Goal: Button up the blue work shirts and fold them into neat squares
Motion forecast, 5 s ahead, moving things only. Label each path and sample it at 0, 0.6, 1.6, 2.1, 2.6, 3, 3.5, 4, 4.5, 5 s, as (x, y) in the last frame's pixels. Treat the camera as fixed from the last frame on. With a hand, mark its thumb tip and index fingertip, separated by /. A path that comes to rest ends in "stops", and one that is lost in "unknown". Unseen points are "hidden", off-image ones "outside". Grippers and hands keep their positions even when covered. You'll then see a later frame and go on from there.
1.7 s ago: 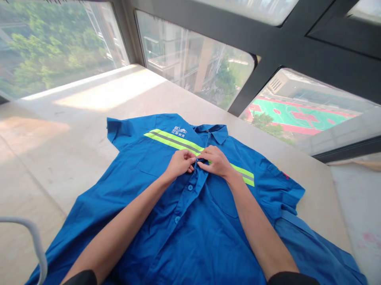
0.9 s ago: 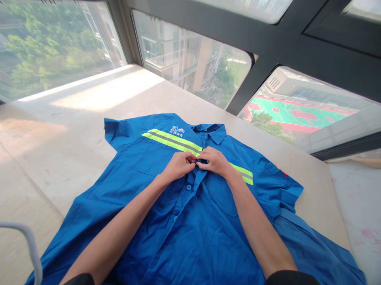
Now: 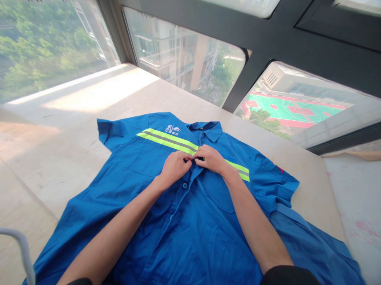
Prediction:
left hand: (189, 161)/(194, 160) (188, 160)/(193, 162) (192, 162)/(192, 164) (192, 163)/(188, 164) (191, 162)/(190, 165) (191, 161)/(191, 165) (192, 160)/(193, 153) (194, 162)/(198, 152) (193, 161)/(197, 155) (193, 161)/(196, 158)
right hand: (196, 160)/(192, 161) (195, 160)/(191, 160) (196, 159)/(194, 161) (193, 163)/(192, 161) (194, 161)/(193, 162) (194, 159)/(193, 160) (203, 145)/(201, 138) (200, 148)/(200, 139) (203, 139)/(199, 133) (190, 129)/(185, 129)

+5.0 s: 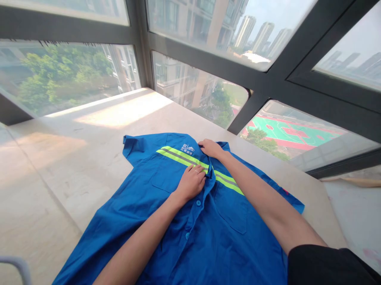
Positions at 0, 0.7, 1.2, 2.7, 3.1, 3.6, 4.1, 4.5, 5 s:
left hand: (206, 178)/(208, 175) (205, 177)/(204, 169) (204, 177)/(202, 169) (207, 172)/(203, 167) (222, 140)/(215, 127) (194, 131)/(193, 126) (198, 139)/(199, 128) (208, 140)/(205, 137) (207, 143)/(202, 131)
right hand: (202, 148)/(197, 147) (214, 139)/(211, 128) (211, 138)/(207, 140) (217, 134)/(216, 137) (217, 136)/(216, 136) (227, 140)/(227, 136) (227, 137)/(222, 133) (225, 140)/(222, 131) (216, 166)/(206, 155)

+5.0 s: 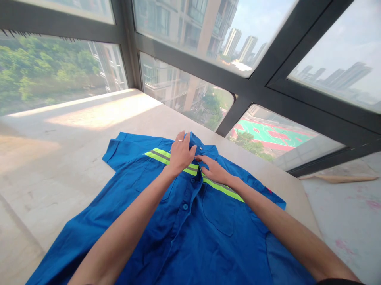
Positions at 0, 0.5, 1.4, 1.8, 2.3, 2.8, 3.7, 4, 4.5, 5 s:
blue work shirt with reflective stripes: (184, 215) (183, 214) (183, 216) (182, 217) (183, 214) (184, 214) (184, 205) (185, 203) stops
left hand: (194, 145)/(189, 133) (187, 141)/(183, 131) (198, 166)/(197, 161) (195, 163)/(197, 160) (197, 160)/(194, 155) (198, 157)/(197, 157) stops
right hand: (203, 168)/(193, 157) (204, 168)/(196, 157) (205, 168)/(197, 158) (204, 163)/(196, 150) (208, 154)/(203, 154) (199, 156)/(201, 158) (202, 157)/(201, 158) (204, 159)/(200, 155) (202, 159)/(196, 158) (203, 159)/(199, 161)

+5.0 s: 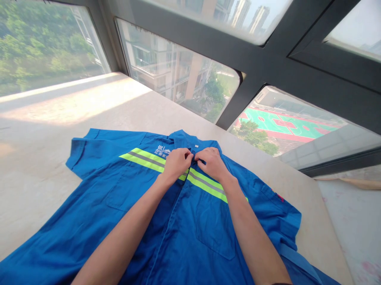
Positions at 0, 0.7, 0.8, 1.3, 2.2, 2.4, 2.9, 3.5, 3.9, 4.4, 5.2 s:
right hand: (199, 160)/(194, 162) (199, 160)/(195, 163) (200, 160)/(195, 163) (198, 162)/(194, 162) (194, 157)/(191, 158) (196, 157)/(191, 158) (195, 154)/(192, 156) (194, 155)/(192, 156) (193, 155)/(192, 156) (193, 156)/(191, 156) (196, 154)/(193, 156)

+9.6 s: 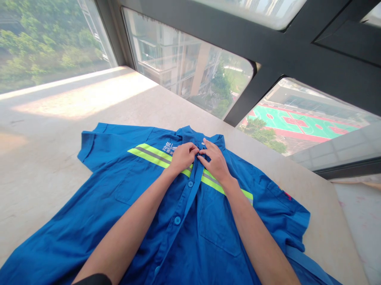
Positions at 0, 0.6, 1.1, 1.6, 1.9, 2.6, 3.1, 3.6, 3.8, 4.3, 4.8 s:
blue work shirt with reflective stripes: (181, 207) (180, 207) (180, 207) (179, 208) (178, 209) (176, 206) (177, 207) (179, 206) (178, 202) (176, 202) (175, 198)
left hand: (196, 149)/(198, 153) (195, 151)/(198, 151) (194, 149)/(197, 149) (198, 155)/(201, 149) (199, 155)/(202, 153) (166, 136)/(165, 127) (126, 134)/(124, 136) (125, 133)/(122, 126) (119, 122)/(116, 125) (136, 121)/(140, 111) (191, 154)/(190, 139)
right hand: (199, 156)/(197, 154) (198, 152)/(200, 151) (209, 146)/(207, 144) (202, 148)/(202, 141) (202, 145)/(204, 138) (200, 144)/(203, 136) (201, 145)/(203, 137) stops

